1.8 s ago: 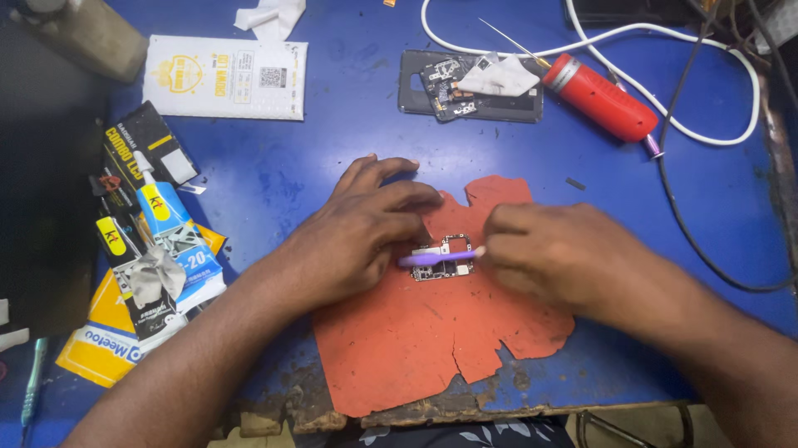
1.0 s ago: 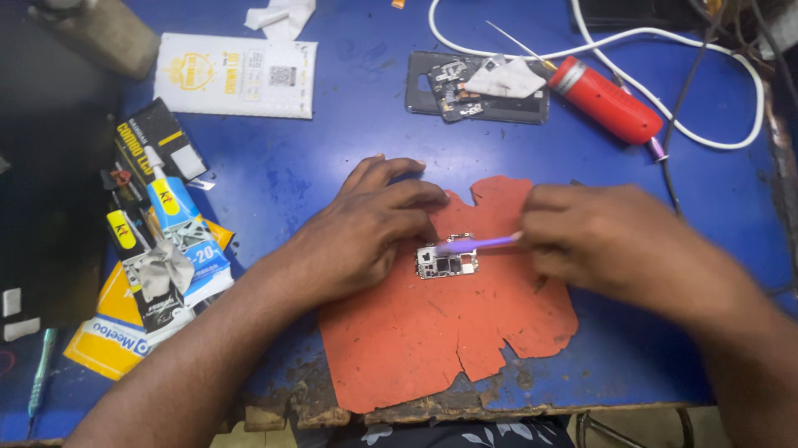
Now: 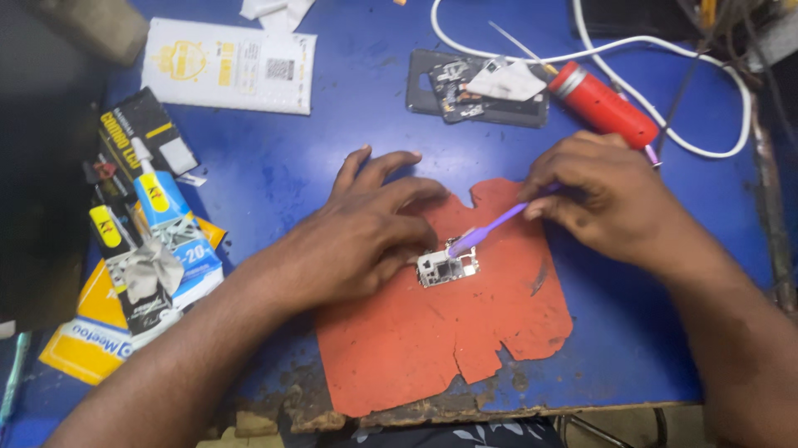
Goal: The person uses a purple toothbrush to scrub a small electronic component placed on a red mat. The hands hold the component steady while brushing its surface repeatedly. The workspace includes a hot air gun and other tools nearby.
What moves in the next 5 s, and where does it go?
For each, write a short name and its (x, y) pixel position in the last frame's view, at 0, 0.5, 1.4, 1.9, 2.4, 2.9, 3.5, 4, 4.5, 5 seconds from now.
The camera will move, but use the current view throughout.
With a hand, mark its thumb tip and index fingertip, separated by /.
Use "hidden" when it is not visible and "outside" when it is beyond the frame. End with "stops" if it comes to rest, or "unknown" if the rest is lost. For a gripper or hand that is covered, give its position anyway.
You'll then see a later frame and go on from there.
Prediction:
purple toothbrush: (491, 227) (469, 259) (490, 239) (465, 259) (455, 263) (473, 237) (474, 237) (459, 256) (464, 245) (471, 243)
left hand: (411, 261)/(430, 249) (416, 269)/(426, 257) (409, 271)/(426, 258) (395, 254)/(422, 255) stops
right hand: (527, 213)/(535, 196) (510, 242)/(511, 232) (516, 225)/(524, 217) (510, 241)/(500, 239) (505, 230)/(502, 228) (502, 225)/(508, 220) (501, 228)/(510, 222) (505, 237)/(505, 229) (504, 233)/(505, 227) (502, 231)/(505, 224)

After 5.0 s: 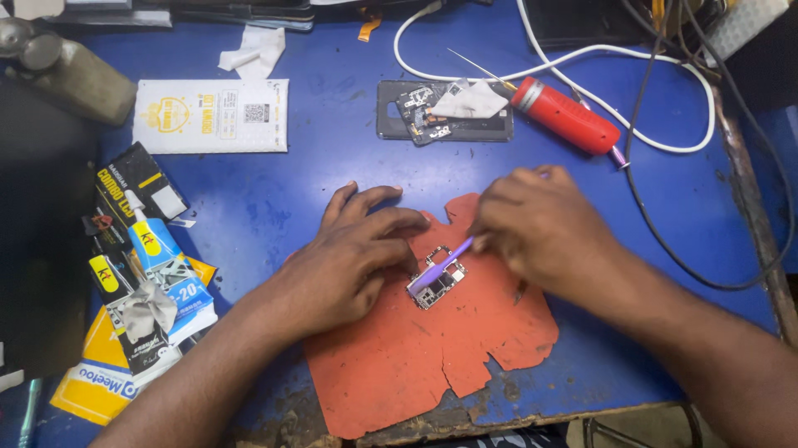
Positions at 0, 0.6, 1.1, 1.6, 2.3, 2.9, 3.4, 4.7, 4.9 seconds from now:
purple toothbrush: (449, 261) (440, 272) (445, 264) (454, 262) (453, 255) (450, 263) (436, 282) (444, 284) (463, 261)

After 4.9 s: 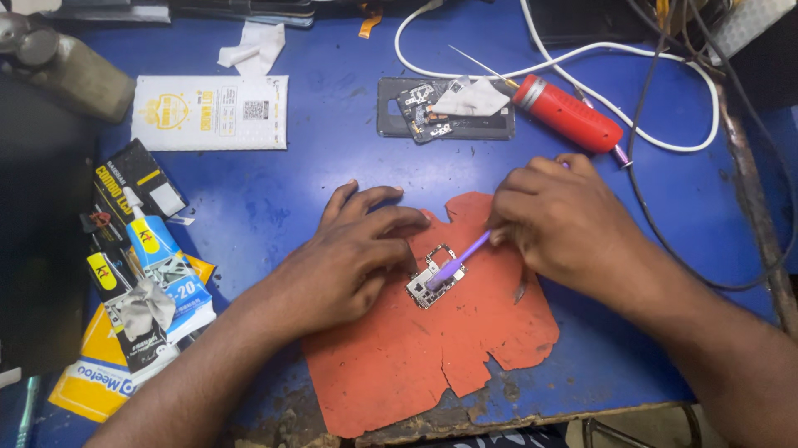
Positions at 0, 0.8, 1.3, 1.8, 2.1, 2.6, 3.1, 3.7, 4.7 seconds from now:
purple toothbrush: (464, 256) (455, 280) (476, 255) (443, 279) (443, 279) (468, 249) (445, 277) (457, 261) (461, 257)
right hand: (492, 245)/(495, 238) (504, 255)/(501, 247) (503, 238)/(503, 234) (489, 244)/(488, 241) (494, 249)/(493, 244) (497, 239)/(498, 233) (484, 244)/(488, 242) (503, 244)/(495, 239) (500, 243)/(496, 232)

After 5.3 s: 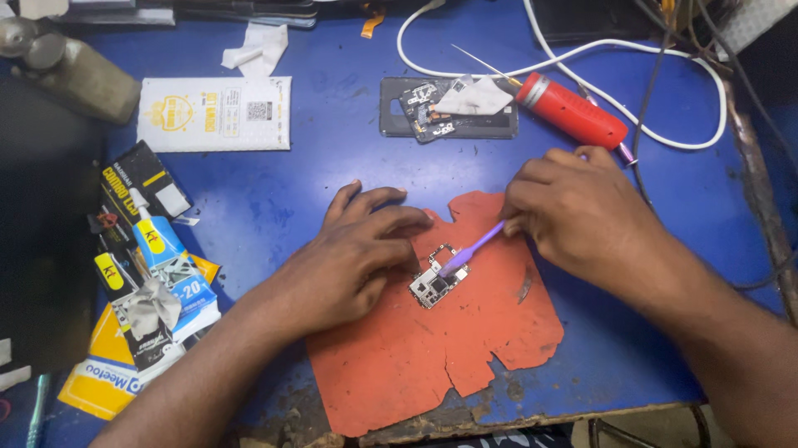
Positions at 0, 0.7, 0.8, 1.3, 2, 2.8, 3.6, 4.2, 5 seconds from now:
purple toothbrush: (476, 245) (459, 265) (456, 273) (468, 251) (454, 269) (467, 257) (461, 261) (471, 251) (449, 278)
right hand: (500, 239)/(502, 229) (510, 242)/(504, 241) (500, 246)/(500, 243) (502, 239)/(496, 224) (505, 242)/(500, 241) (496, 246)/(501, 237) (512, 243)/(501, 238) (496, 243)/(501, 232) (496, 245)/(500, 246)

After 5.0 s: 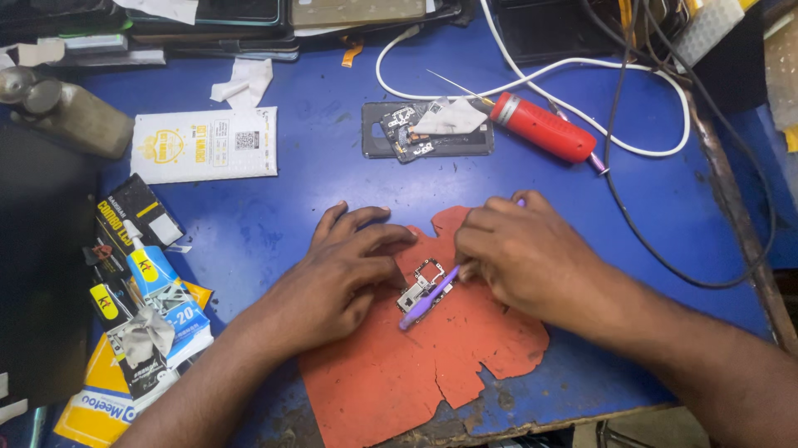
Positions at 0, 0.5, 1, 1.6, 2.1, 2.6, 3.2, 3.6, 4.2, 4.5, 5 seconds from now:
purple toothbrush: (435, 292) (457, 264) (434, 293) (439, 284) (455, 269) (443, 277) (458, 260) (451, 267) (456, 264) (461, 262) (437, 293)
right hand: (478, 258)/(482, 259) (481, 255)/(486, 244) (475, 258)/(479, 258) (487, 257)/(483, 255) (483, 257)/(483, 249) (489, 256)/(483, 251) (483, 247)/(486, 247) (489, 256)/(482, 252) (488, 258)/(489, 246) (488, 252)/(489, 242) (479, 264)/(486, 257)

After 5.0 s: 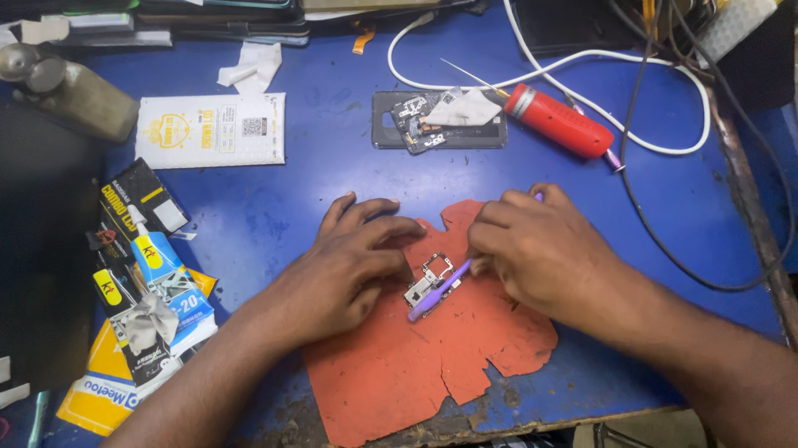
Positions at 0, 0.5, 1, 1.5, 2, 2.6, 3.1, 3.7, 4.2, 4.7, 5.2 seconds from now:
purple toothbrush: (445, 286) (468, 259) (453, 290) (471, 267) (447, 285) (441, 288) (455, 263) (453, 262) (436, 284) (440, 279) (452, 264)
right hand: (488, 258)/(497, 252) (496, 239)/(500, 240) (500, 258)/(500, 257) (498, 251)/(500, 244) (488, 255)/(491, 250) (482, 260)/(488, 254) (484, 253)/(488, 245) (479, 253)/(485, 243) (485, 261)/(482, 256) (490, 259)/(480, 250) (479, 252)/(481, 249)

